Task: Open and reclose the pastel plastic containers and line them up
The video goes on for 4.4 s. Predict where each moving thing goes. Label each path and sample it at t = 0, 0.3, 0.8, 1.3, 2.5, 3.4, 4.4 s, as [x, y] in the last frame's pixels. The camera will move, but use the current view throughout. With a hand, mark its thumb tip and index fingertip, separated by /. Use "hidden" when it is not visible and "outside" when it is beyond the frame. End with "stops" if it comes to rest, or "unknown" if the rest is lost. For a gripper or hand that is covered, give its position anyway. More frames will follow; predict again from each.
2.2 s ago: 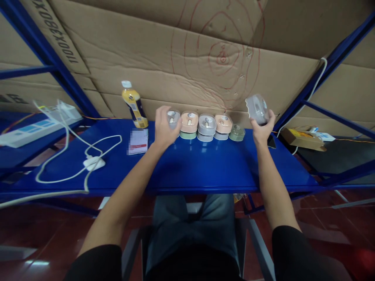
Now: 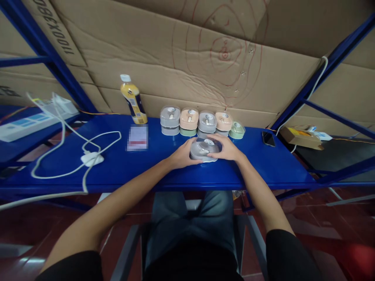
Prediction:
grey plastic container with clear lid: [204, 150] [203, 151] [203, 152] [247, 155] [252, 131] stops
green plastic container with clear lid: [237, 130] [237, 130] [237, 130] [237, 130] [236, 135] [198, 150] [198, 145]
left hand: [202, 162]/[199, 138] [202, 165]/[198, 135] [201, 165]/[198, 137] [199, 157]/[199, 141] [198, 156]/[199, 147] [200, 163]/[198, 137] [195, 152]/[194, 138]
right hand: [207, 156]/[205, 137] [204, 161]/[200, 140] [202, 161]/[198, 141] [247, 159]/[255, 148] [237, 144]/[238, 135] [196, 160]/[195, 139] [216, 145]/[219, 134]

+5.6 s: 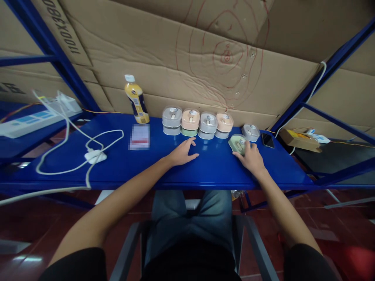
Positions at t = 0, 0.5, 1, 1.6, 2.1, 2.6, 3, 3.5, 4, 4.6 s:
green plastic container with clear lid: [238, 144] [234, 132] [238, 131] stops
peach plastic container with clear lid: [224, 122] [224, 122] [224, 122] [202, 148] [198, 150] [201, 147] [192, 140] [201, 148] [206, 152] [253, 125]
left hand: [198, 154]/[198, 139] [198, 154]/[198, 142] [198, 155]/[198, 145] [197, 151]/[196, 138] [198, 162]/[197, 138] [198, 157]/[200, 150] [190, 147]/[190, 141] [201, 160]/[197, 135] [200, 161]/[197, 138] [198, 156]/[197, 140]
right hand: [234, 151]/[245, 142] [228, 133]/[233, 124] [223, 132]/[224, 121] [211, 155]/[207, 139] [195, 161]/[195, 140] [217, 140]/[220, 132] [215, 145]/[218, 135] [198, 159]/[198, 139] [208, 166]/[206, 144] [247, 127]/[261, 124]

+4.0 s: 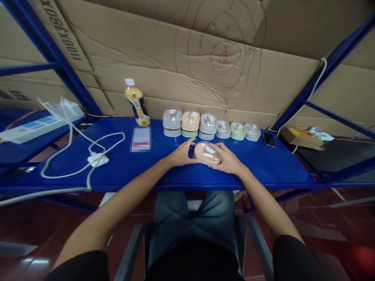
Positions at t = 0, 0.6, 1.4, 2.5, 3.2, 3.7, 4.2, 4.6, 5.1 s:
peach plastic container with clear lid: [207, 153] [253, 124] stops
grey plastic container with clear lid: [223, 129] [223, 129] [222, 136] [203, 149] [202, 148] [201, 150] [218, 151] [223, 133] [223, 129]
left hand: [201, 162]/[197, 138] [199, 157]/[198, 141] [200, 157]/[198, 144] [200, 157]/[201, 151] [200, 156]/[196, 136] [200, 164]/[197, 137] [199, 155]/[197, 139] [199, 155]/[198, 143] [198, 154]/[198, 145]
right hand: [209, 167]/[207, 144] [248, 127]/[262, 123] [216, 145]/[220, 135] [216, 148]/[218, 137] [211, 154]/[212, 136] [199, 161]/[195, 142] [217, 163]/[223, 145] [226, 140]/[232, 131] [201, 128]/[214, 118]

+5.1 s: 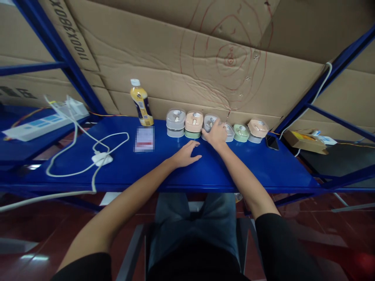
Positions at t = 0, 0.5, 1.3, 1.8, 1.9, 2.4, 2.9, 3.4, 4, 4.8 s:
grey plastic container with clear lid: [211, 123] [209, 142] [206, 153] [195, 143] [195, 143] [207, 150] [207, 151] [206, 153] [235, 132] [244, 127]
left hand: [201, 156]/[201, 146] [200, 149]/[196, 133] [203, 164]/[205, 149] [193, 148]/[191, 145] [192, 148]/[191, 145] [204, 161]/[201, 138] [203, 165]/[202, 140] [203, 166]/[204, 141] [202, 160]/[201, 141] [202, 160]/[203, 147]
right hand: [204, 130]/[218, 120] [216, 148]/[216, 130] [217, 146]/[219, 135] [223, 141]/[226, 133] [221, 142]/[225, 134] [208, 160]/[207, 141] [204, 161]/[202, 142] [203, 163]/[202, 143] [230, 141]/[241, 128] [209, 133]/[214, 121]

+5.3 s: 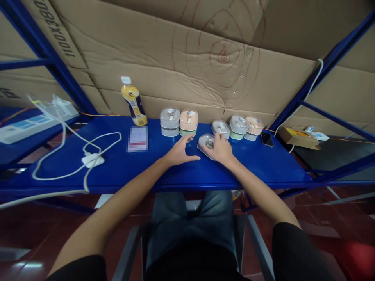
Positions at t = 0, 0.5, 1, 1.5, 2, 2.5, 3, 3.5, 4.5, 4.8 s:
grey plastic container with clear lid: [207, 144] [201, 150] [194, 144] [190, 142] [200, 150] [200, 150] [200, 151] [208, 144] [206, 128] [206, 128]
left hand: [199, 159]/[195, 136] [198, 162]/[197, 138] [193, 149]/[191, 145] [189, 148]/[186, 141] [200, 163]/[197, 137] [199, 163]/[197, 137] [198, 162]/[196, 139] [194, 152]/[193, 140] [194, 152]/[194, 145] [189, 140]/[186, 134]
right hand: [201, 147]/[211, 138] [203, 153]/[203, 137] [214, 141]/[217, 133] [212, 145]/[216, 135] [199, 163]/[196, 141] [199, 164]/[196, 141] [201, 164]/[196, 141] [205, 154]/[214, 139] [181, 125]/[193, 114] [194, 127]/[203, 113]

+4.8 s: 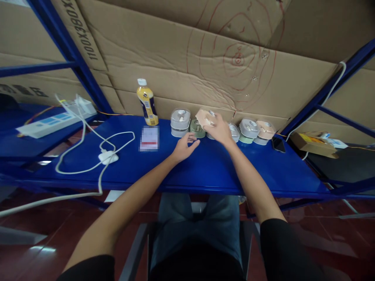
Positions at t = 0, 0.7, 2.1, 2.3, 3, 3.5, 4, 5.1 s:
peach plastic container with clear lid: [206, 119] [208, 151] [209, 150] [209, 150] [209, 151] [233, 124] stops
green plastic container with clear lid: [197, 129] [197, 129] [197, 129] [197, 129] [197, 129] [197, 129] [197, 127] [213, 150]
left hand: [198, 141]/[196, 135] [208, 164]/[204, 139] [207, 159]/[204, 139] [208, 162]/[204, 137] [206, 162]/[204, 138] [204, 152]/[201, 136] [192, 138]/[192, 134] [205, 159]/[206, 150]
right hand: [204, 128]/[213, 115] [207, 160]/[207, 140] [216, 150]/[217, 134] [208, 159]/[205, 140] [211, 164]/[208, 141] [226, 125]/[237, 119] [197, 137]/[198, 122] [219, 145]/[220, 134]

